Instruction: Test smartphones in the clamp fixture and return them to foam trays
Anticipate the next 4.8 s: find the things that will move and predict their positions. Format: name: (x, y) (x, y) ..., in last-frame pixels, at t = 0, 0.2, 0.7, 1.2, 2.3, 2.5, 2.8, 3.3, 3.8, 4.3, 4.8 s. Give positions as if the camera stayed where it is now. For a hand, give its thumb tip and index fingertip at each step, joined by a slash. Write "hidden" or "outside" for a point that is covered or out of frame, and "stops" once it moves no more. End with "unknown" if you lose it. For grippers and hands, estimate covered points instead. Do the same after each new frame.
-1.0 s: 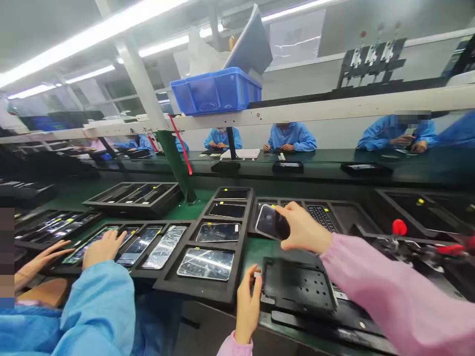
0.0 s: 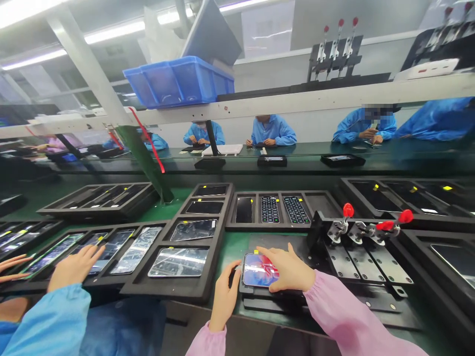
smartphone with yellow sticker: (267, 271) (268, 271) (274, 271) (275, 268) (277, 269) (277, 268) (300, 270) (319, 272) stops
black sliding phone holder: (270, 282) (270, 282) (270, 282) (270, 282) (270, 282) (273, 278) (297, 279) (315, 279) stops
red-handled toggle clamp: (348, 211) (348, 211) (348, 211) (348, 211) (348, 211) (348, 211) (348, 211) (348, 211) (348, 211) (341, 243) (341, 242)
left hand: (239, 270)/(242, 263) (239, 269)/(242, 263) (260, 249)/(261, 252) (256, 254)/(258, 260) (253, 249)/(255, 255) (253, 249)/(254, 255) (273, 251)/(275, 258) (288, 251)/(290, 255) (287, 253)/(290, 254) (288, 253)/(291, 254) (287, 275)/(291, 260)
right hand: (271, 291)/(258, 249) (272, 292)/(261, 249) (296, 283)/(296, 260) (308, 287)/(307, 269) (295, 287)/(302, 261) (294, 284)/(299, 260) (345, 321)/(337, 296) (387, 323)/(376, 311) (363, 235)/(359, 216) (351, 271)/(342, 253) (397, 286)/(381, 266)

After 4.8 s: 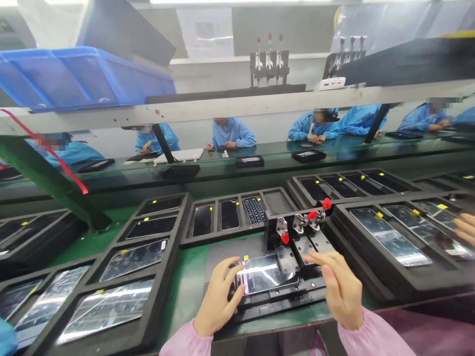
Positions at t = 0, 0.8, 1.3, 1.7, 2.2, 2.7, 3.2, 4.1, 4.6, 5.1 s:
left hand: (241, 285)/(245, 268) (246, 300)/(245, 272) (247, 300)/(243, 274) (248, 295)/(242, 265) (244, 294)/(236, 261) (225, 288)/(224, 269) (226, 287)/(225, 269) (226, 287)/(225, 270) stops
right hand: (323, 269)/(311, 254) (312, 257)/(307, 254) (320, 266)/(316, 263) (325, 270)/(322, 267) (327, 270)/(322, 267) (333, 270)/(328, 265) (333, 273)/(328, 268) (324, 272)/(319, 268) (320, 271)/(316, 268) (300, 252)/(299, 249)

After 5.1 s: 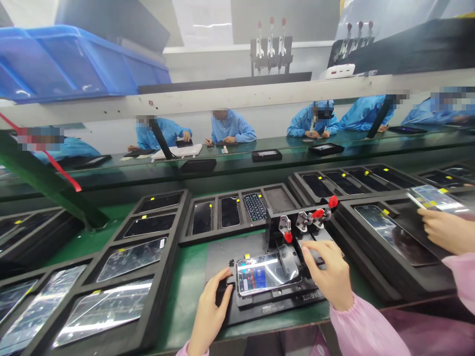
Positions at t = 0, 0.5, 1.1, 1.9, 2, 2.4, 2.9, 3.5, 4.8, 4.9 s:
smartphone with yellow sticker: (267, 272) (267, 272) (285, 270) stops
black sliding phone holder: (268, 279) (269, 279) (287, 278) stops
red-handled toggle clamp: (318, 214) (318, 214) (318, 214) (305, 231) stops
left hand: (229, 286)/(229, 270) (229, 283)/(231, 268) (248, 279)/(250, 266) (242, 286)/(244, 268) (248, 288)/(252, 269) (263, 289)/(259, 259) (244, 282)/(243, 266) (241, 286)/(241, 273) (242, 289)/(244, 281) (242, 289)/(243, 280)
right hand: (305, 251)/(304, 248) (309, 234)/(310, 239) (338, 238)/(338, 232) (306, 251)/(303, 231) (306, 251)/(303, 231) (334, 281)/(326, 262) (351, 295)/(345, 285) (338, 288)/(334, 281) (335, 279)/(331, 277) (335, 279)/(331, 277)

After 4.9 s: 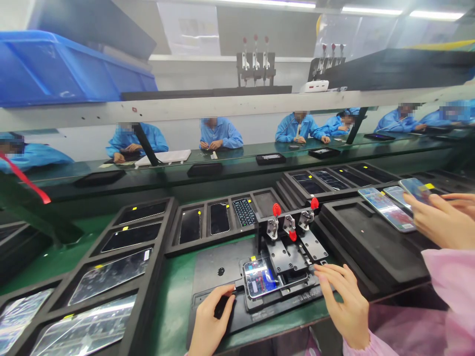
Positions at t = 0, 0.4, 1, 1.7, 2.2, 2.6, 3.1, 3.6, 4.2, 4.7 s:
smartphone with yellow sticker: (272, 275) (272, 275) (272, 275) (288, 272) stops
black sliding phone holder: (273, 283) (273, 283) (273, 283) (289, 281) stops
red-handled toggle clamp: (292, 235) (292, 235) (293, 234) (293, 203) stops
red-handled toggle clamp: (314, 204) (314, 204) (314, 204) (314, 204) (315, 208) (311, 228) stops
left hand: (232, 298)/(233, 289) (234, 296)/(236, 285) (238, 288)/(241, 279) (248, 282)/(249, 290) (257, 283)/(257, 274) (261, 282)/(268, 266) (251, 281)/(260, 258) (253, 280)/(254, 264) stops
right hand: (321, 279)/(317, 278) (322, 263)/(319, 257) (295, 239)/(300, 245) (335, 221)/(331, 219) (318, 219)/(312, 219) (304, 256)/(311, 227) (342, 268)/(346, 245) (342, 274)/(347, 262) (340, 278)/(341, 267) (336, 276)/(335, 267)

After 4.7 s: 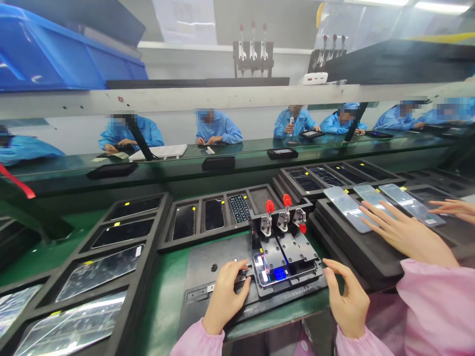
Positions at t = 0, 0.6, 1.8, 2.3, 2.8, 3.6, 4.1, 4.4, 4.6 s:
smartphone with yellow sticker: (284, 267) (284, 267) (282, 270) (208, 290) (201, 293) (204, 293) (201, 294) (188, 260) (207, 204)
black sliding phone holder: (285, 275) (285, 275) (283, 278) (204, 300) (195, 304) stops
left hand: (246, 279)/(249, 262) (246, 279)/(249, 262) (245, 277)/(251, 264) (163, 307)/(169, 283) (158, 315)/(160, 296) (160, 315)/(162, 294) (157, 314)/(160, 292) (162, 309)/(168, 288) (161, 305)/(166, 283)
right hand: (328, 273)/(328, 264) (326, 271)/(326, 262) (389, 207)/(371, 216) (269, 289)/(263, 282) (227, 273)/(225, 275) (230, 277)/(222, 259) (195, 325)/(177, 273) (182, 280)/(171, 230) (201, 217)/(188, 180)

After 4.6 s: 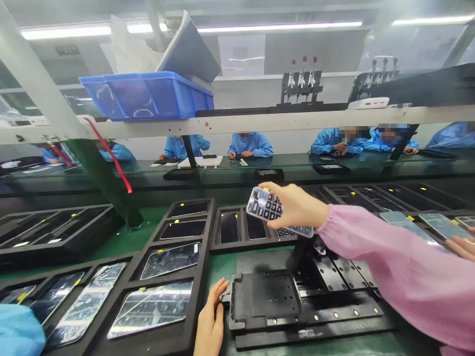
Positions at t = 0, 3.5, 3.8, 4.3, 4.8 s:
smartphone with yellow sticker: (278, 212) (176, 199) stops
black foam tray with four phone slots: (267, 224) (145, 248) (152, 244) (160, 255) (169, 264)
right hand: (272, 223)/(260, 190) (203, 182)/(206, 185) (181, 204)/(180, 209) (185, 233)/(187, 233) (192, 203)/(195, 200)

